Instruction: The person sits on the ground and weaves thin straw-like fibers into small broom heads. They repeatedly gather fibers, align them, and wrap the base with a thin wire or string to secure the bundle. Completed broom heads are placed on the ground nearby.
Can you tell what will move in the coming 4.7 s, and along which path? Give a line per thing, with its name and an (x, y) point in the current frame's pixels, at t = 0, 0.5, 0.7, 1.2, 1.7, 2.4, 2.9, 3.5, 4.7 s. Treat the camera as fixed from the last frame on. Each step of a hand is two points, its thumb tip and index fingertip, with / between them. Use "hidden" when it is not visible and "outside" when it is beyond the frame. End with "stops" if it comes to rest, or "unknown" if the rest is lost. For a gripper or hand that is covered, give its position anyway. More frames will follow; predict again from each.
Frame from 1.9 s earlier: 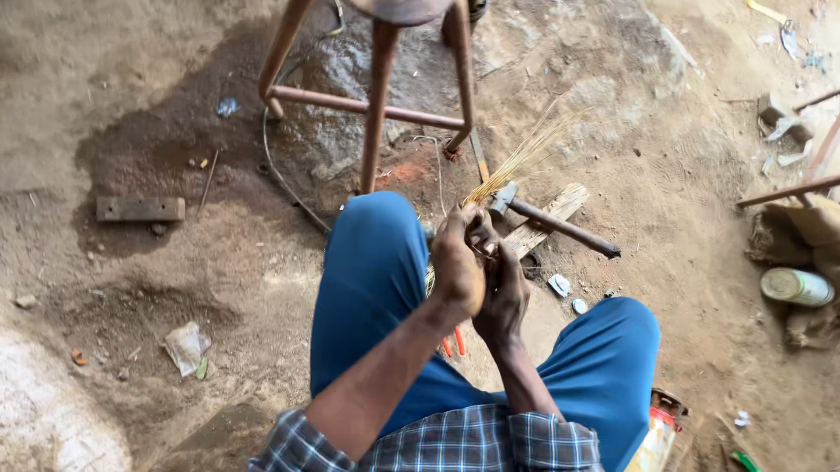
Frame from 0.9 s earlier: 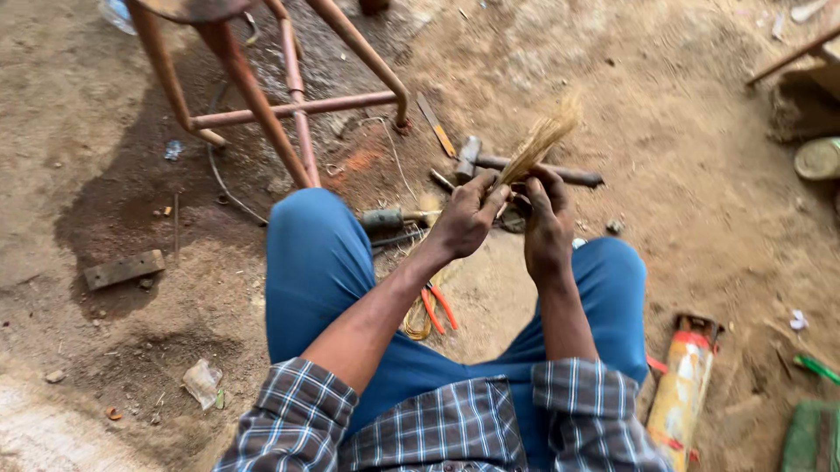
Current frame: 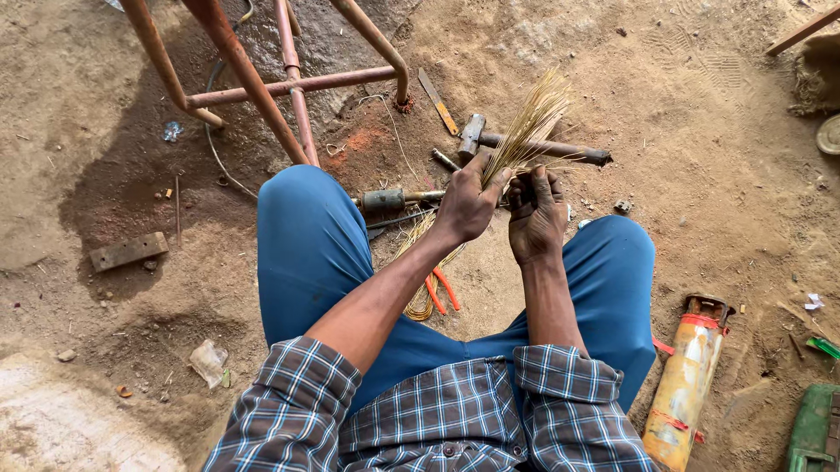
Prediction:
bundle of thin golden strands: (509, 152) (496, 149) (490, 148) (500, 154) (499, 155) (509, 165) (512, 166) (508, 164) (512, 170)
left hand: (509, 169)/(506, 158) (498, 163)/(499, 164) (498, 159)/(497, 150) (506, 172)/(503, 158) (505, 170)/(504, 158) (514, 181)/(511, 176) (514, 181)/(511, 179) (511, 177)/(509, 175) (515, 180)/(519, 175)

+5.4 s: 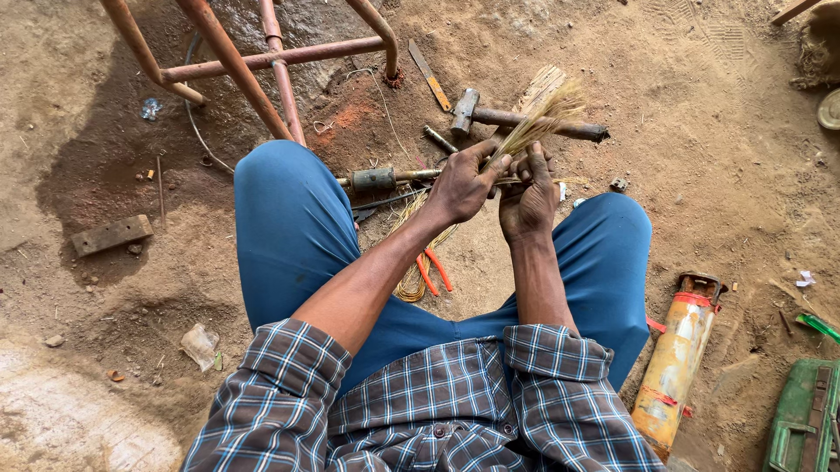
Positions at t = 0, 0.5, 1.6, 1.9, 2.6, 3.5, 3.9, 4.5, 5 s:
bundle of thin golden strands: (508, 147) (497, 136) (506, 144) (507, 142) (495, 134) (500, 141) (499, 141) (507, 144) (508, 145)
left hand: (506, 158)/(508, 154) (499, 143)/(497, 145) (506, 156)/(507, 152) (506, 153)/(507, 154) (496, 140)/(496, 142) (504, 149)/(500, 149) (503, 149)/(500, 148) (507, 155)/(510, 152) (508, 155)/(510, 154)

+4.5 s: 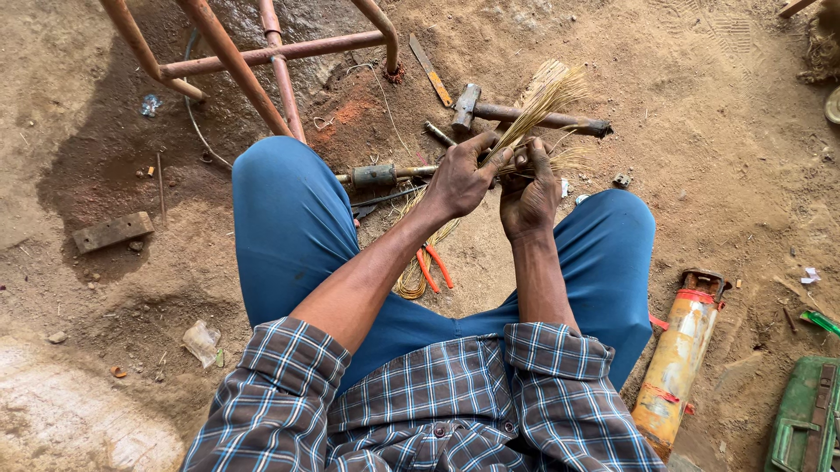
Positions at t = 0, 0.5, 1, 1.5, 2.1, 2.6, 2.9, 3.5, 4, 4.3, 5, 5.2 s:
right hand: (538, 144)/(536, 143) (539, 146)/(534, 146) (542, 143)/(538, 142) (543, 143)/(535, 139) (540, 144)/(537, 143) (542, 143)/(537, 142) (543, 146)/(536, 139) (543, 141)/(541, 127) (543, 139)/(541, 141) (544, 137)/(534, 131) (537, 143)/(537, 142) (538, 143)/(537, 139)

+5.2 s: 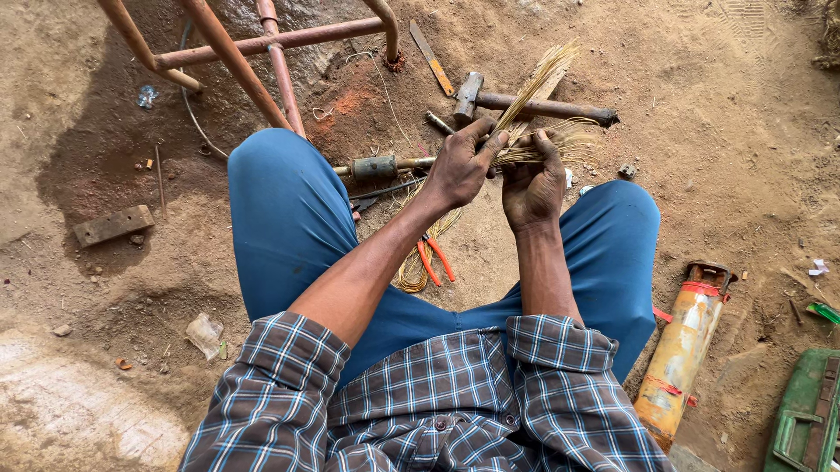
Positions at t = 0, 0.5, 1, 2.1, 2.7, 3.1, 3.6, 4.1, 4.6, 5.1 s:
left hand: (505, 134)/(501, 143) (509, 143)/(512, 145) (513, 148)/(513, 148) (513, 149)/(513, 155) (513, 144)/(515, 142) (514, 145)/(514, 145) (512, 147)/(514, 144) stops

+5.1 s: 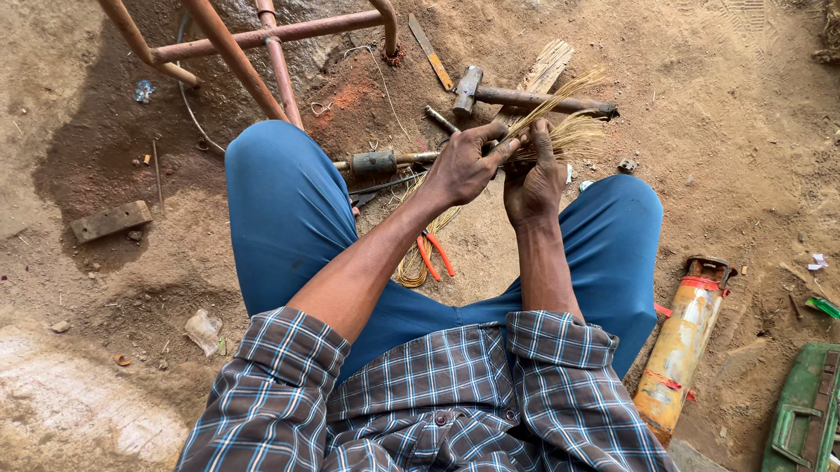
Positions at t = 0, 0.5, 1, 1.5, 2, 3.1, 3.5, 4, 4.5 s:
right hand: (542, 125)/(539, 121) (544, 127)/(541, 121) (543, 130)/(536, 131) (546, 124)/(536, 116) (546, 127)/(545, 127) (547, 133)/(545, 128) (559, 129)/(544, 136) (548, 127)/(543, 130) (547, 130)/(539, 127)

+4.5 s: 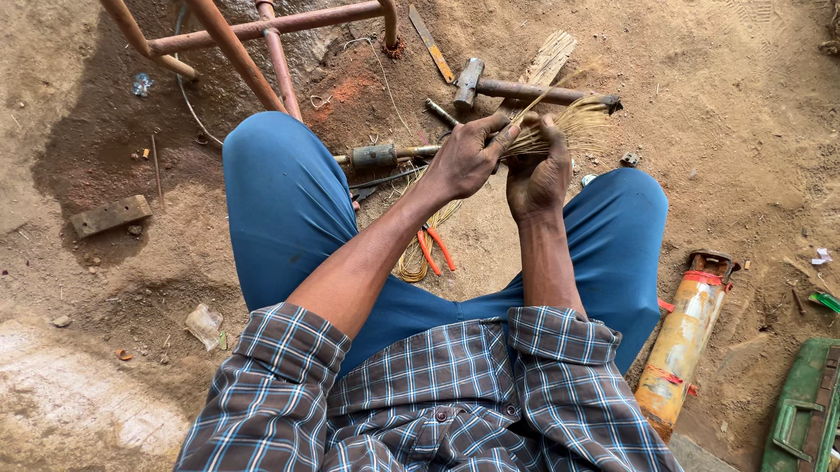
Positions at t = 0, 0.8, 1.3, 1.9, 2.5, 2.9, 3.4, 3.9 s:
bundle of thin golden strands: (520, 143) (520, 145) (522, 143) (519, 141) (521, 141) (528, 143) (482, 117) (444, 117)
left hand: (516, 132)/(515, 131) (518, 134)/(518, 132) (516, 133)/(517, 133) (515, 132)/(515, 130) (515, 134)/(514, 137) (520, 143)/(504, 148) (460, 92)/(445, 110) (424, 59)/(437, 54)
right hand: (549, 121)/(542, 117) (545, 116)/(544, 116) (547, 125)/(546, 111) (544, 118)/(537, 113) (546, 121)/(538, 115) (554, 125)/(548, 128) (523, 121)/(508, 130) (449, 163)/(474, 145)

